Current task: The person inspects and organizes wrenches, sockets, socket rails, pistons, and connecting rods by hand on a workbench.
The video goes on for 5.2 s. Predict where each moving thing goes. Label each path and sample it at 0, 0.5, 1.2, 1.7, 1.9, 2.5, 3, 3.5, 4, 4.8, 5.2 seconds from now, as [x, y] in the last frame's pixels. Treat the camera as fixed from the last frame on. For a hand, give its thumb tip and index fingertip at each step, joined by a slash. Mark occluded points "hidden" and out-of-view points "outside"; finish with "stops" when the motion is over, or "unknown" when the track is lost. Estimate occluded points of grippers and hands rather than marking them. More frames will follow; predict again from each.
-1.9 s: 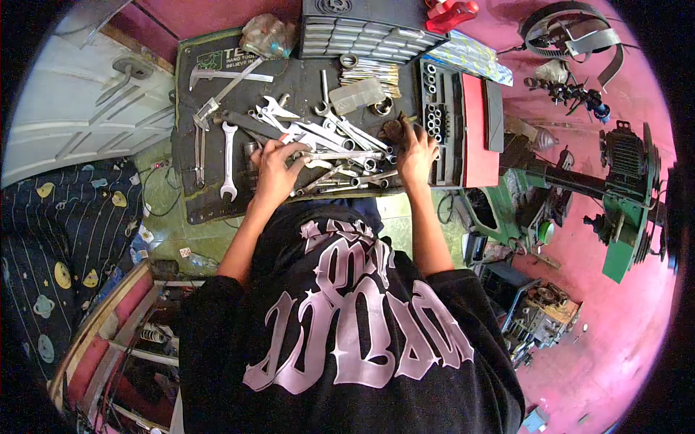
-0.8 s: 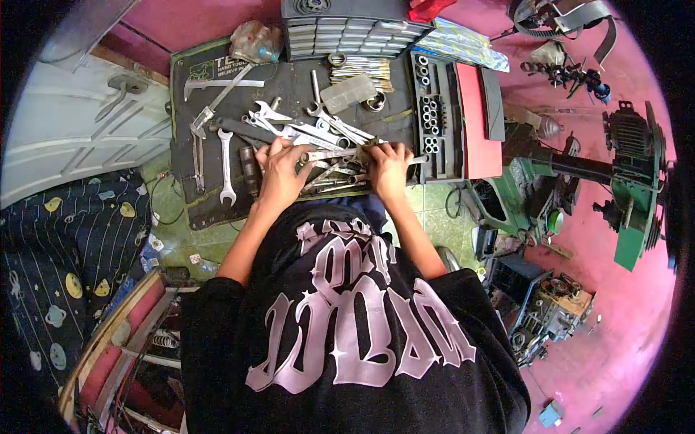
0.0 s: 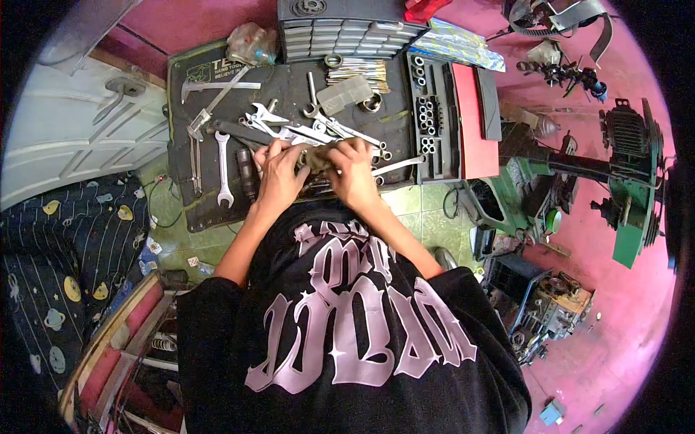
brown rag: [318, 158] [307, 161] [365, 155] [379, 151] [357, 155] [327, 150] [312, 155] [361, 134] [314, 155] [356, 133] hidden
long shiny ring wrench: [336, 155] [333, 157] [336, 155] [331, 156] [333, 157] [333, 157] [328, 150] [329, 149] [329, 146] [327, 143] [324, 131]
left hand: [306, 168]/[307, 149] [299, 172]/[305, 143] [306, 165]/[303, 152] [300, 168]/[296, 154] [302, 168]/[299, 153] [302, 164]/[299, 153] [296, 169]/[292, 154] [301, 167]/[294, 154] [298, 169]/[294, 157] [301, 165]/[295, 151] [316, 146]/[302, 130]
right hand: [331, 169]/[325, 156] [318, 175]/[309, 162] [374, 162]/[372, 148] [384, 164]/[386, 152] [364, 167]/[363, 155] [341, 166]/[337, 150] [323, 164]/[310, 149] [369, 149]/[368, 135] [327, 167]/[321, 153] [355, 150]/[351, 128] [334, 138]/[327, 125]

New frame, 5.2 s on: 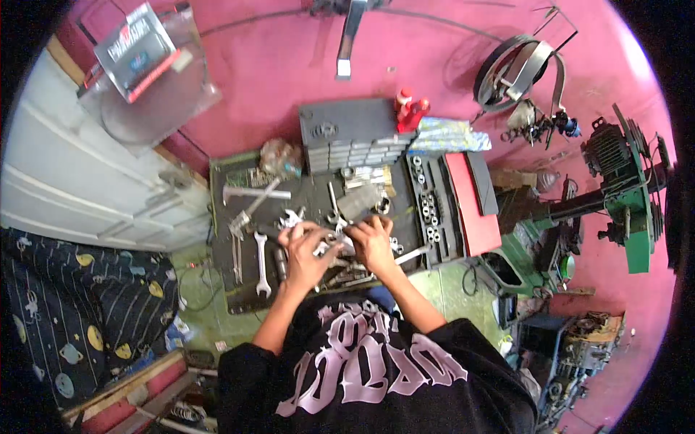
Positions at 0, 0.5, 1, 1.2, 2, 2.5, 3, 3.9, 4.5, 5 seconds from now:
long shiny ring wrench: [345, 233] [358, 186] [382, 79] [376, 56] [336, 57] [314, 54] [314, 54] [314, 54] hidden hidden
long dull ring wrench: [408, 256] [408, 256] [408, 256] [408, 256] [408, 256] [408, 256] [408, 256] [395, 260] [353, 248] [337, 242]
left hand: [340, 247]/[329, 235] [359, 211]/[354, 201] [406, 82]/[396, 77] [408, 45]/[400, 41] [350, 57]/[346, 53] [328, 196]/[324, 191] [335, 267]/[326, 256] [360, 264]/[359, 252] [315, 254]/[312, 250] [304, 252]/[300, 249]
right hand: [354, 239]/[347, 229] [367, 196]/[369, 187] [411, 51]/[415, 38] [409, 14]/[410, 4] [369, 37]/[369, 31] [394, 208]/[395, 204] [420, 264]/[424, 256] [408, 263]/[405, 256] [386, 238]/[383, 229] [386, 224]/[386, 214]

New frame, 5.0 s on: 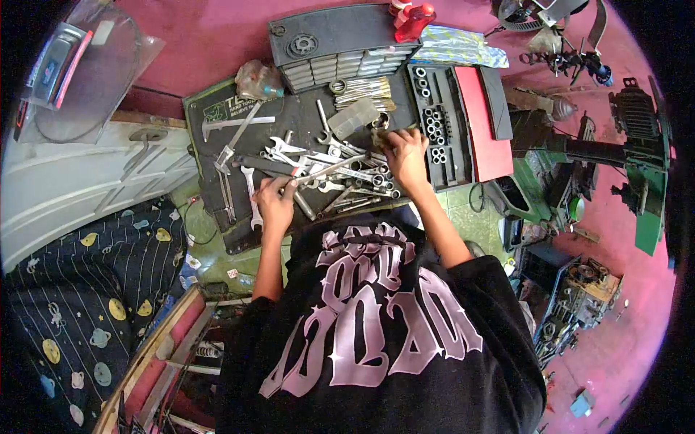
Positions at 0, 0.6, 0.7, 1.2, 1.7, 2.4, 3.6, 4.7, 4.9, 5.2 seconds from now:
brown rag: [380, 138] [362, 154] [362, 153] [341, 161] [315, 178] [316, 179] [340, 160] [378, 147] [385, 144] [385, 144]
left hand: [293, 183]/[289, 180] [306, 178]/[303, 178] [307, 178]/[303, 178] [304, 179]/[301, 180] [307, 179]/[303, 179] [308, 182]/[304, 182] [310, 183]/[305, 184] [312, 183]/[307, 181] [314, 176]/[307, 179] [321, 165]/[311, 173]
right hand: [384, 146]/[384, 135] [372, 164]/[365, 153] [369, 162]/[363, 153] [349, 170]/[341, 160] [327, 189]/[319, 178] [328, 192]/[319, 181] [350, 170]/[337, 159] [373, 160]/[371, 142] [344, 175]/[335, 162] [342, 171]/[339, 160]

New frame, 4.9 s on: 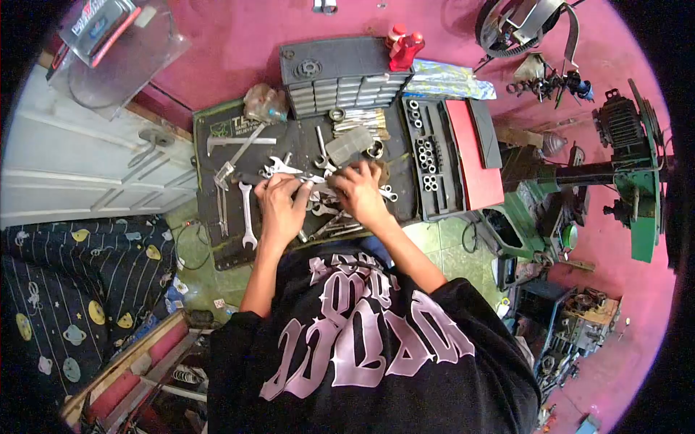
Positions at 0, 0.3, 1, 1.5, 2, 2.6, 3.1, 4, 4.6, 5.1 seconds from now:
long dull ring wrench: [326, 182] [326, 183] [357, 119] [377, 1] outside outside outside stops
left hand: [309, 186]/[302, 190] [316, 172]/[306, 181] [364, 140]/[359, 133] outside outside outside [307, 185]/[301, 180] [312, 245]/[308, 235] [317, 241]/[310, 234] [316, 231]/[314, 224]
right hand: [338, 194]/[330, 180] [336, 187]/[334, 175] [370, 114]/[375, 106] outside outside outside [397, 149]/[396, 137] [375, 235]/[372, 224] [362, 214]/[356, 201] [375, 196]/[372, 184]

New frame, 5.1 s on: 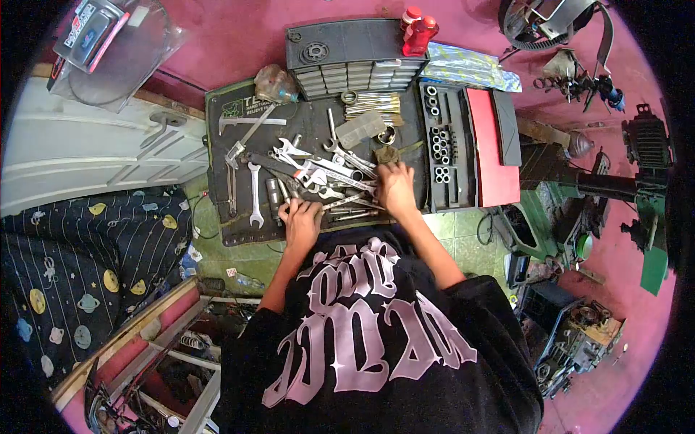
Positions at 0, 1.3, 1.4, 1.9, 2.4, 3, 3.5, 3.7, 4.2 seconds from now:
brown rag: [387, 157] [370, 181] [361, 182] [363, 179] [376, 169] [386, 165] [362, 178] [379, 168] [385, 168]
shorter ring wrench: [340, 202] [363, 185] [360, 186] [361, 186] [364, 182] [360, 180] [363, 184] [368, 185] [369, 184]
left hand: [321, 214]/[318, 208] [357, 190]/[356, 184] [358, 189]/[356, 185] [358, 190]/[356, 182] [362, 192]/[358, 185] [361, 188]/[358, 181] [359, 194]/[362, 186] stops
right hand: [382, 184]/[380, 172] [381, 189]/[377, 180] [372, 193]/[366, 185] [377, 187]/[370, 178] [387, 176]/[380, 168] [395, 174]/[393, 165] [374, 190]/[369, 182] [388, 176]/[383, 168] [396, 174]/[392, 168]

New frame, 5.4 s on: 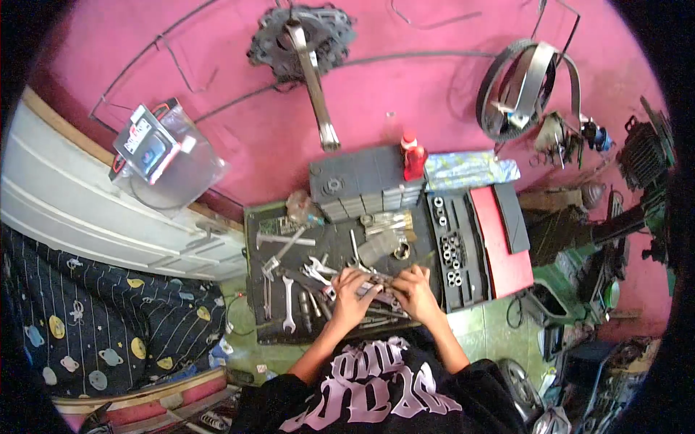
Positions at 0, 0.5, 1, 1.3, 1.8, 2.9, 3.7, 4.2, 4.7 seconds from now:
shorter ring wrench: [380, 281] [371, 247] [366, 156] [359, 142] [343, 123] [332, 97] hidden hidden hidden
black-handled adjustable wrench: [309, 281] [309, 281] [309, 281] [309, 281] [309, 281] [309, 281] [309, 281] [314, 281] [345, 295]
left hand: [378, 286]/[373, 278] [376, 269]/[374, 260] [341, 133]/[330, 136] [332, 100]/[325, 102] [318, 113]/[314, 111] [326, 315]/[319, 299] [292, 293]/[283, 272] [295, 279]/[283, 262] [315, 294]/[311, 292]
right hand: [390, 292]/[391, 286] [360, 249]/[363, 235] [318, 90]/[321, 66] [308, 61]/[311, 44] [314, 81]/[317, 71] [433, 328]/[441, 318] [360, 302]/[354, 293] [347, 299]/[344, 288] [389, 296]/[383, 283]

